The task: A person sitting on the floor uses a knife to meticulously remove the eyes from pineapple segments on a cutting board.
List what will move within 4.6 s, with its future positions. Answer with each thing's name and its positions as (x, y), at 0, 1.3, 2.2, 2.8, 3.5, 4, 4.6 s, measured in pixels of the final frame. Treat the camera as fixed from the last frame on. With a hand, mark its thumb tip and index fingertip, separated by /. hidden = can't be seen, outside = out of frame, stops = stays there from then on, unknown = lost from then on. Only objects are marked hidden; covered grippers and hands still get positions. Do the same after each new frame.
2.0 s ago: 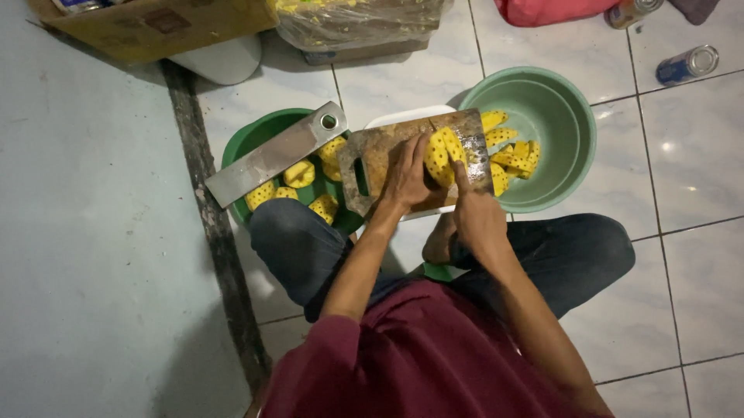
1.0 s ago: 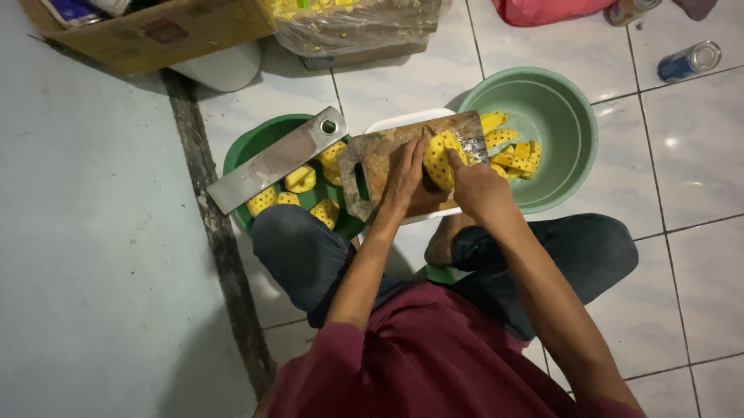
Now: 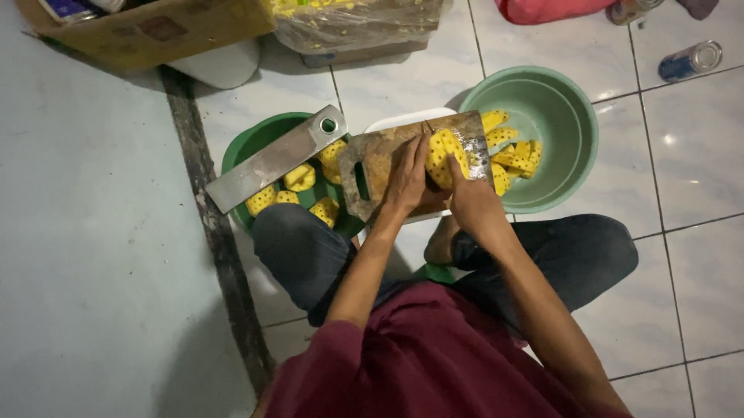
peeled yellow pineapple: (445, 158) (444, 163) (451, 167) (453, 169) (443, 173) (446, 177) (450, 178)
small kitchen knife: (450, 161) (459, 165) (462, 158) (468, 151) (465, 199) stops
left hand: (426, 161)/(433, 129) (450, 176)/(454, 151) (447, 197)/(454, 150) (451, 196)/(456, 159) (443, 190)/(417, 153) (451, 196)/(444, 177) (450, 195)/(448, 175)
right hand: (462, 195)/(454, 157) (471, 186)/(459, 166) (480, 182)/(462, 160) (484, 158)/(466, 163) (478, 239)/(475, 206) (481, 251)/(473, 214) (481, 258)/(471, 213)

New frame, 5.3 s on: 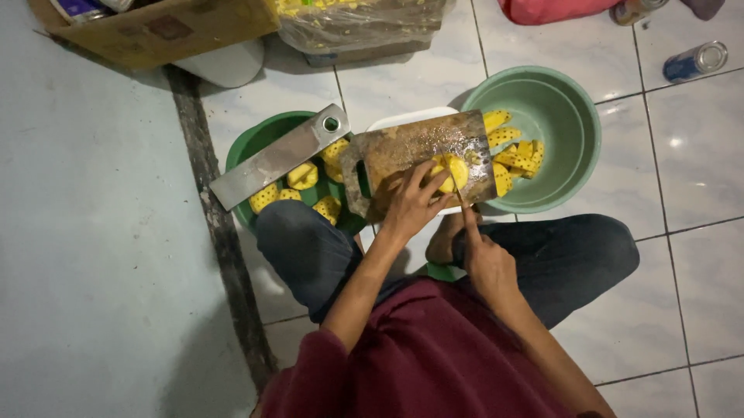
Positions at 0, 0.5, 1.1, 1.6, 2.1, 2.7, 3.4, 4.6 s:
right hand: (474, 246)/(466, 206) (474, 244)/(461, 203) (474, 248)/(465, 203) (477, 253)/(467, 212) (460, 246)/(462, 204) (460, 252)/(468, 214) (453, 233)/(460, 210) (465, 253)/(465, 207)

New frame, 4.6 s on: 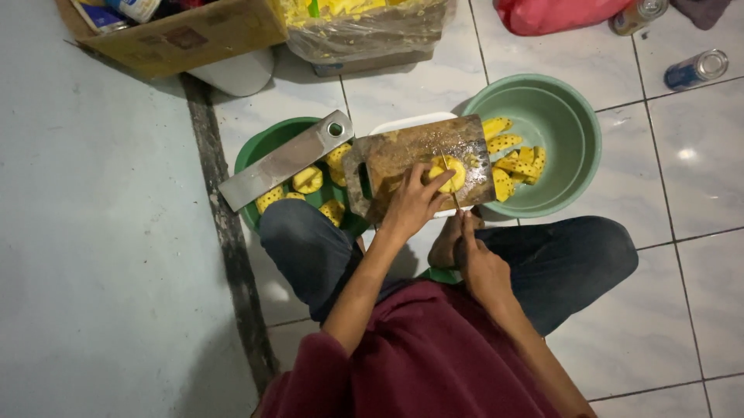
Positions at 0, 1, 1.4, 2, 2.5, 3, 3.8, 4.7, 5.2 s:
right hand: (470, 258)/(470, 213) (476, 254)/(465, 211) (466, 255)/(461, 216) (467, 245)/(471, 210) (474, 247)/(476, 206) (468, 248)/(471, 206) (472, 245)/(472, 200) (469, 247)/(471, 201) (464, 237)/(471, 200)

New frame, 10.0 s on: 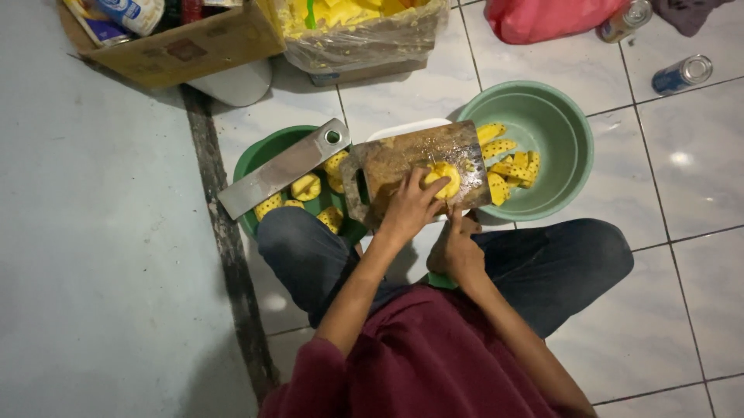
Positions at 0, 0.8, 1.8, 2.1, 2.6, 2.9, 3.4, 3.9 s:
right hand: (452, 242)/(457, 203) (442, 238)/(455, 205) (461, 243)/(460, 201) (441, 250)/(458, 206) (442, 243)/(456, 201) (445, 246)/(457, 204) (446, 247)/(459, 205) (436, 242)/(456, 198)

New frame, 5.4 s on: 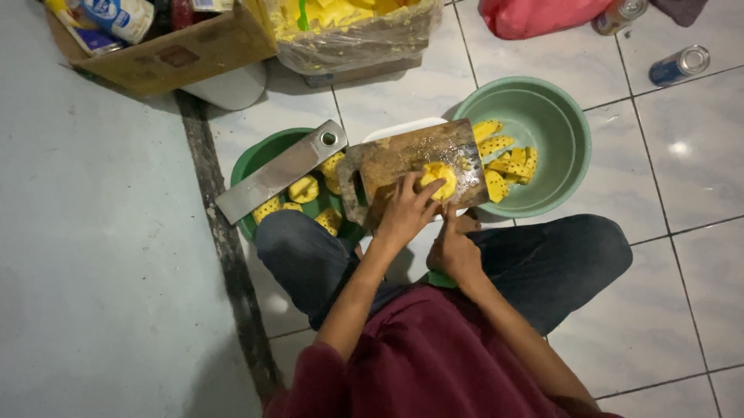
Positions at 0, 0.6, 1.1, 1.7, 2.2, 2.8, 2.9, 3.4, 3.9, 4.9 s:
right hand: (436, 243)/(453, 204) (436, 241)/(452, 206) (435, 243)/(452, 207) (438, 253)/(453, 206) (432, 239)/(449, 201) (436, 244)/(450, 207) (435, 239)/(449, 202) (435, 243)/(450, 207) (436, 240)/(450, 215) (463, 261)/(462, 229)

